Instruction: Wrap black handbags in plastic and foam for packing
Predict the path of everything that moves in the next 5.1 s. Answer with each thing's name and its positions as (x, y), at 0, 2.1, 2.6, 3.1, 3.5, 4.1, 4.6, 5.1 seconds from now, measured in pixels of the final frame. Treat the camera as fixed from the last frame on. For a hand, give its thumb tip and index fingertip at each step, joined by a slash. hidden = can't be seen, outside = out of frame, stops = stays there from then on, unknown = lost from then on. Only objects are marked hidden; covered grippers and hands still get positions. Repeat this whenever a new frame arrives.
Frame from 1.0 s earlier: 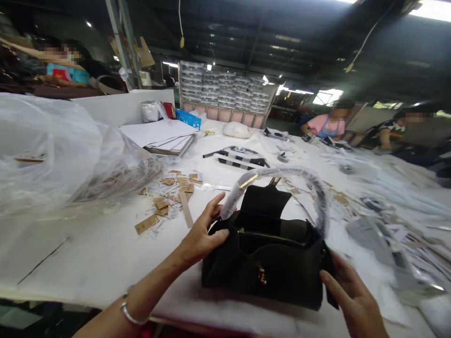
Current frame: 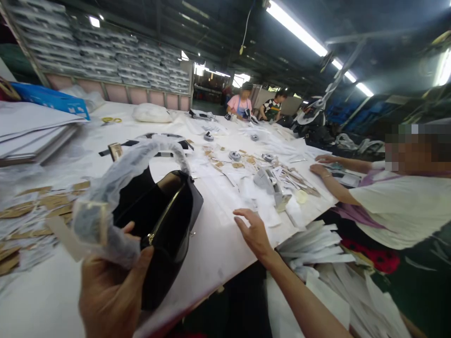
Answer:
black handbag with plastic-wrapped handle: (155, 235) (173, 218) stops
small clear plastic sleeve: hidden hidden hidden hidden hidden (220, 233) (225, 235) (165, 319)
right hand: (238, 218)/(235, 215) (302, 197)/(305, 197) unknown

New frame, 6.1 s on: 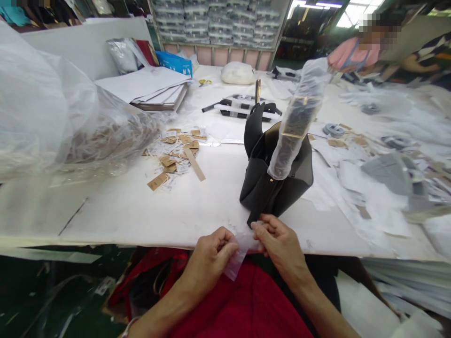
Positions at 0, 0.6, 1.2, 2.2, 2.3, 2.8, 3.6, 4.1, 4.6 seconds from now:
black handbag with plastic-wrapped handle: (276, 176) (269, 168) (270, 170) (272, 181) (273, 182) (275, 181) (281, 167) (279, 167) (275, 165)
small clear plastic sleeve: (240, 252) (232, 259) (239, 262) (248, 266) (247, 268) (250, 244) (265, 200) (251, 213) (265, 192)
left hand: (235, 244)/(234, 252) (226, 250)/(226, 255) (235, 250)/(232, 258) (248, 246)/(247, 256) (245, 240)/(247, 251) (250, 222)/(247, 233) (258, 182)/(258, 186) (264, 196)/(254, 203) (262, 205)/(269, 199)
right hand: (254, 222)/(254, 220) (258, 225)/(259, 221) (255, 229)/(256, 227) (258, 160)/(262, 158) (259, 164)/(260, 162) (270, 167)/(265, 162) (272, 204)/(271, 220) (265, 191)/(267, 212) (265, 191)/(263, 208)

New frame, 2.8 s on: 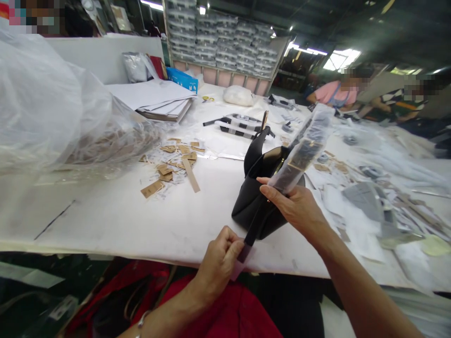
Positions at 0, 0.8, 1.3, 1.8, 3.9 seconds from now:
black handbag with plastic-wrapped handle: (266, 199) (272, 187) (270, 186) (267, 185) (272, 194)
small clear plastic sleeve: (239, 261) (256, 217) (243, 229) (257, 209) (258, 215)
left hand: (241, 238)/(237, 249) (251, 199)/(250, 202) (255, 213)/(245, 219) (253, 221)/(259, 216) (258, 219)/(258, 231)
right hand: (262, 186)/(259, 180) (262, 221)/(261, 237) (256, 208)/(258, 228) (257, 208)/(254, 225) (337, 244)/(339, 253)

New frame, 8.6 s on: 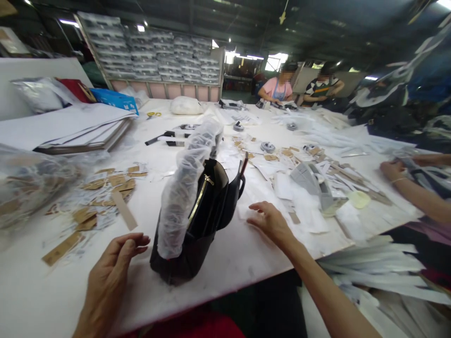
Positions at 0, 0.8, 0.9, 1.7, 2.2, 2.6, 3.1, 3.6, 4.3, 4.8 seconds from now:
black handbag with plastic-wrapped handle: (194, 225) (194, 225) (194, 225) (194, 225) (194, 225) (189, 217) stops
small clear plastic sleeve: (248, 210) (220, 334) outside outside outside outside outside outside outside outside
right hand: (251, 214)/(252, 211) (215, 312)/(213, 306) (203, 319)/(207, 315) (179, 302)/(194, 307) (159, 306)/(167, 297) (140, 308)/(161, 309) (139, 313)/(156, 311) (143, 306)/(155, 315) (138, 314)/(153, 317) (136, 317)/(151, 321)

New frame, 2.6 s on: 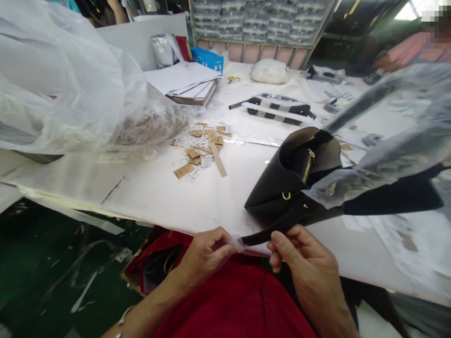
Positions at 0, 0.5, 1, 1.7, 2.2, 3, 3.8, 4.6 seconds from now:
small clear plastic sleeve: (235, 247) (235, 253) (231, 264) (227, 290) (222, 291) (220, 269) (217, 293) (233, 270)
left hand: (235, 246)/(231, 251) (235, 256)/(230, 260) (245, 250)/(238, 255) (250, 291)/(248, 287) (247, 292)/(247, 286) (245, 246)/(227, 243) (250, 308)/(232, 282) (243, 237)/(238, 248)
right hand: (272, 233)/(276, 242) (275, 236)/(277, 241) (273, 232)/(274, 243) (275, 236)/(274, 244) (275, 237)/(273, 245) (271, 241)/(272, 253) (272, 232)/(272, 239) (271, 228)/(273, 240)

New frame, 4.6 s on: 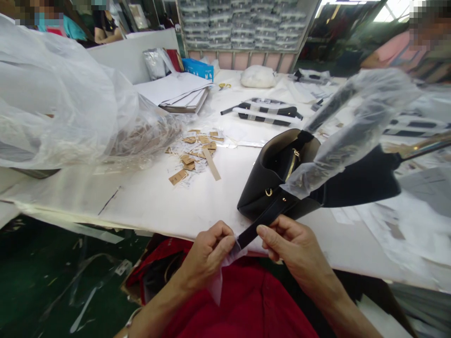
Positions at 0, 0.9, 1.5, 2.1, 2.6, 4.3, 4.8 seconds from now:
black handbag with plastic-wrapped handle: (282, 181) (287, 178) (289, 174) (288, 173) (282, 177) hidden hidden
small clear plastic sleeve: (223, 268) (258, 232) (259, 228) (266, 216) (272, 212) hidden hidden
left hand: (234, 237)/(231, 248) (265, 214)/(261, 222) (266, 205)/(255, 217) (265, 207)/(261, 216) (275, 243)/(286, 221) unknown
right hand: (257, 225)/(261, 237) (265, 226)/(263, 231) (277, 217)/(274, 237) (277, 209)/(275, 237) (274, 210)/(275, 234) outside outside

